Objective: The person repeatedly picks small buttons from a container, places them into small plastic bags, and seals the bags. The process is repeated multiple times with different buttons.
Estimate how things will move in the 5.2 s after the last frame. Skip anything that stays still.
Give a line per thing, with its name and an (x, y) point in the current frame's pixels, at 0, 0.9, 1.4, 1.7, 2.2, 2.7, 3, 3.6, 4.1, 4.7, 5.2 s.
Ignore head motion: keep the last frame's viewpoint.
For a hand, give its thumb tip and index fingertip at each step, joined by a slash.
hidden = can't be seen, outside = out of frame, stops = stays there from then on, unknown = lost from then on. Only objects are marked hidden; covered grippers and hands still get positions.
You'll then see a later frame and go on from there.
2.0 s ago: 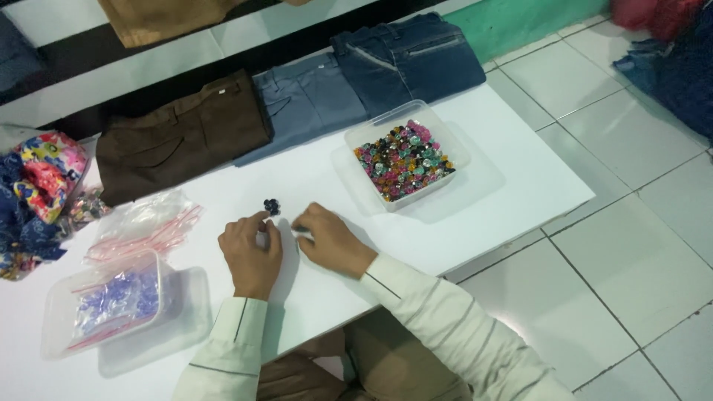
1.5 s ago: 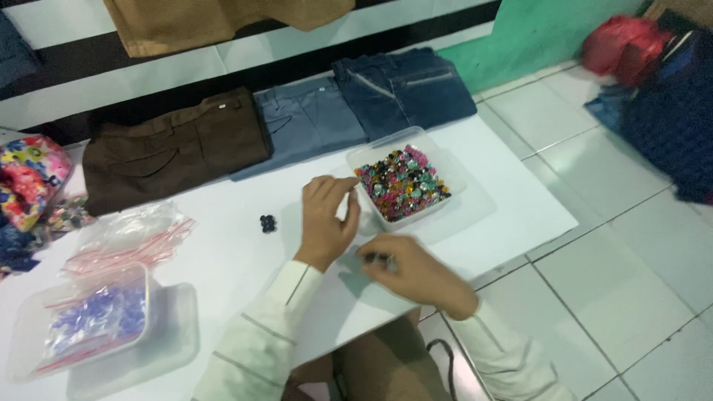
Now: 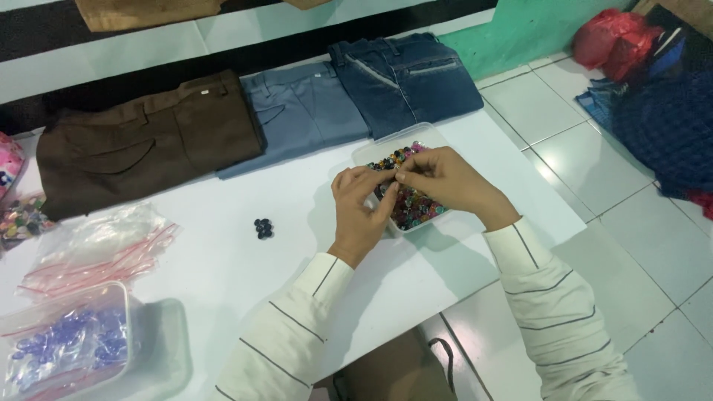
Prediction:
black button: hidden hidden hidden (396, 178) (386, 190) (299, 228) (265, 245) (262, 242) (263, 243) (263, 243) hidden
black button: hidden hidden hidden (404, 177) (395, 185) (309, 220) (281, 238) (270, 238) (269, 241) (269, 241) hidden
left hand: (397, 185)/(397, 172) (395, 186)/(397, 175) (394, 184)/(397, 173) (395, 183)/(399, 173) (388, 199)/(386, 188) (301, 240)/(299, 227) (266, 254)/(266, 242) (258, 250)/(256, 245) (253, 250)/(255, 237) (255, 250)/(253, 227) (254, 252)/(255, 233)
right hand: (396, 176)/(394, 181) (420, 175)/(415, 166) (413, 179)/(409, 169) (405, 183)/(402, 172) (392, 195)/(392, 187) (303, 230)/(302, 225) (277, 246)/(279, 238) (266, 245)/(270, 239) (262, 244)/(261, 232) (273, 232)/(267, 218) (272, 235)/(267, 222)

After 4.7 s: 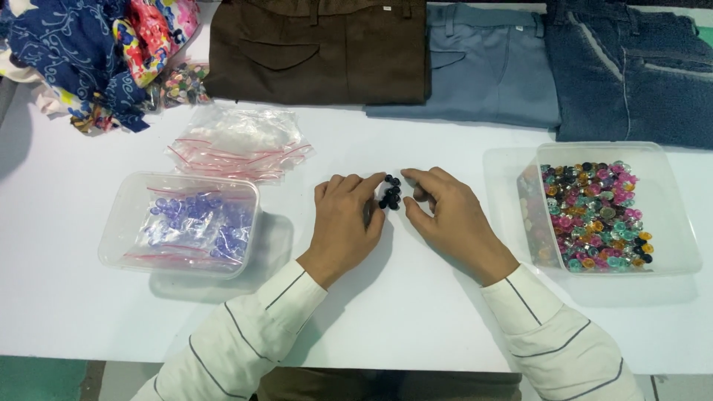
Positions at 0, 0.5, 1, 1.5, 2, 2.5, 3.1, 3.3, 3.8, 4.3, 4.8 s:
small clear zip bag: hidden hidden hidden hidden hidden (217, 149) (308, 129) (364, 138) (392, 153) (382, 155) (367, 144)
left hand: (376, 208)/(382, 182) (375, 209)/(383, 190) (376, 218)/(383, 205) (284, 163)/(285, 151) (193, 141)/(196, 135) (198, 143)/(213, 141) (290, 122)/(287, 110) (348, 132)/(350, 106) (387, 152)/(396, 133) (375, 151)/(383, 137) (372, 159)/(382, 138)
right hand: (405, 199)/(402, 180) (401, 200)/(399, 182) (415, 196)/(411, 181) (323, 181)/(325, 163) (210, 167)/(215, 142) (210, 156)/(215, 149) (307, 127)/(299, 122) (357, 142)/(352, 125) (395, 159)/(392, 148) (391, 156)/(378, 154) (377, 169)/(373, 160)

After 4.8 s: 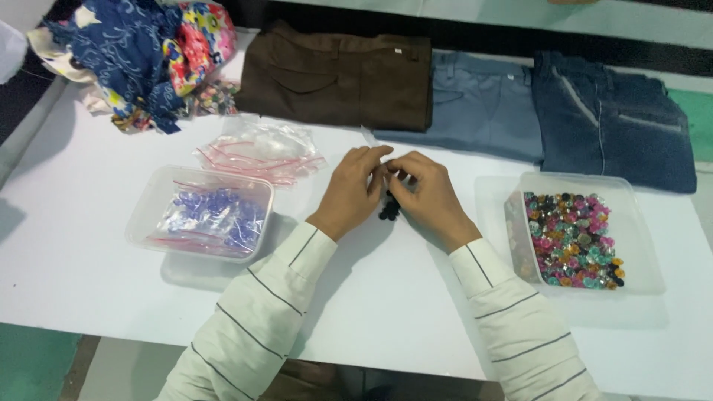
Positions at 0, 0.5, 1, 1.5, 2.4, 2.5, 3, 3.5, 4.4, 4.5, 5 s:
small clear zip bag: (378, 156) (391, 177) (395, 176) (400, 150) (394, 168) (394, 166) (392, 164) (387, 170) (385, 166) (386, 165) (398, 170)
left hand: (381, 170)/(392, 152) (388, 175)/(404, 156) (392, 178)/(404, 154) (388, 176)/(400, 149) (405, 178)/(401, 149) (404, 178)/(401, 149) (405, 183)/(396, 144) (400, 176)/(393, 149) (396, 170)/(389, 146) (395, 171)/(389, 147) (411, 180)/(406, 151)
right hand: (385, 178)/(382, 170) (397, 184)/(392, 177) (394, 180)/(395, 179) (409, 166)/(407, 170) (403, 184)/(388, 174) (404, 187)/(392, 178) (397, 188)/(391, 178) (408, 187)/(394, 172) (405, 201)/(393, 196) (406, 197)/(395, 192) (413, 162)/(406, 153)

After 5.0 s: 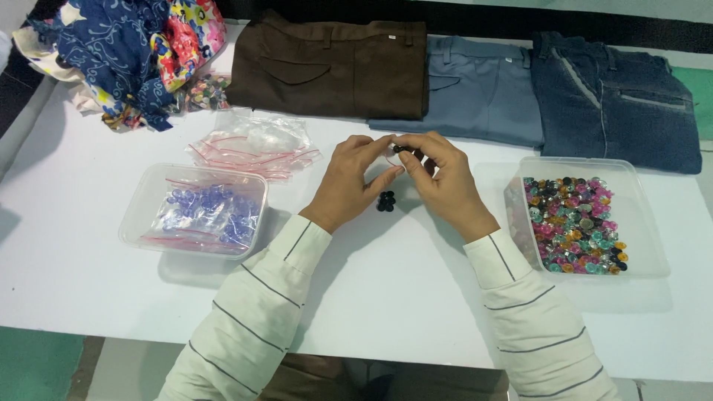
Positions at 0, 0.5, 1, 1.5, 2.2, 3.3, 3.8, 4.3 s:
cluster of black buttons: (385, 202) (385, 202) (385, 202) (385, 202) (385, 202) (385, 202) (385, 202) (402, 168)
small clear zip bag: (388, 159) (368, 140) (376, 151) (390, 159) (373, 145) (389, 159) (370, 145) (373, 147)
left hand: (400, 169)/(395, 139) (379, 141)/(370, 119) (393, 154)/(383, 124) (407, 166)/(400, 134) (388, 148)/(378, 120) (407, 165)/(399, 133) (384, 143)/(372, 113) (389, 148)/(375, 120)
right hand: (401, 151)/(394, 141) (402, 191)/(379, 182) (393, 187)/(386, 180) (404, 147)/(398, 133) (390, 204)/(374, 198) (407, 148)/(398, 136) (371, 218)/(374, 200) (399, 177)/(394, 165)

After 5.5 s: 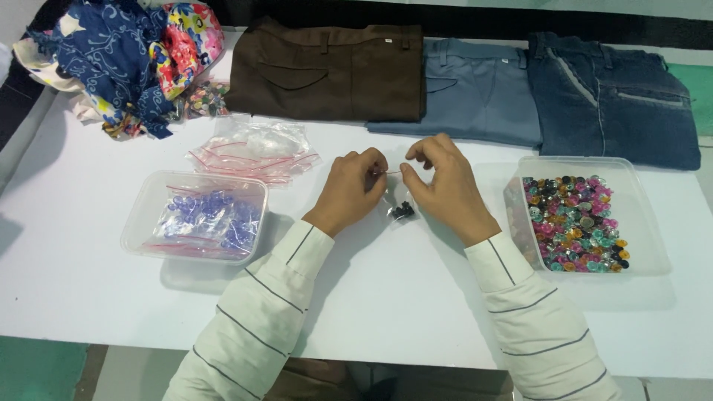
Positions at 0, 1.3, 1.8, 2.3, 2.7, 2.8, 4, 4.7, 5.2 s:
cluster of black buttons: (402, 211) (393, 198) (397, 199) (309, 213) (159, 231) (162, 233) (170, 235) stops
small clear zip bag: (396, 195) (398, 180) (404, 181) (318, 187) (165, 209) (164, 215) (177, 224) stops
left hand: (384, 178)/(387, 172) (391, 187)/(385, 152) (389, 196)/(392, 168) (296, 210)/(294, 205) (137, 225)/(143, 218) (141, 232)/(147, 222) (340, 273)/(333, 266) (482, 251)/(510, 218) (541, 255)/(550, 244)
right hand: (406, 166)/(409, 160) (412, 168)/(413, 164) (420, 167)/(420, 166) (329, 170)/(332, 164) (171, 191)/(161, 183) (167, 197)/(155, 191) (352, 185)/(355, 178) (496, 267)/(489, 251) (557, 303)/(543, 272)

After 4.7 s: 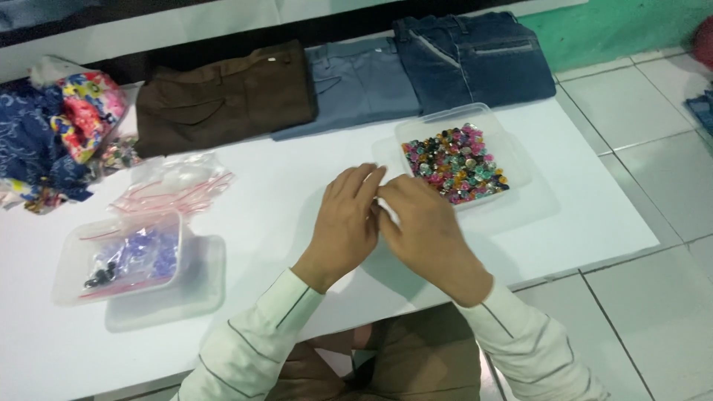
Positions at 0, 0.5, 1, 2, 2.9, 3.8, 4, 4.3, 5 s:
small dark button: hidden hidden hidden hidden hidden (436, 142) (455, 148) (440, 141) (439, 138)
left hand: (373, 203)/(383, 169) (421, 192)/(432, 182) (471, 165)/(477, 167) (415, 171)/(426, 160) (403, 154)/(414, 152) (421, 141)/(425, 134) (420, 153)/(423, 148) (416, 154)/(419, 150) (419, 150)/(423, 137)
right hand: (381, 211)/(374, 200) (447, 227)/(434, 207) (520, 157)/(506, 147) (462, 175)/(453, 162) (446, 153)/(434, 145) (447, 157)/(442, 153) (468, 153)/(461, 147) (446, 147)/(445, 146) (442, 143)/(434, 141)

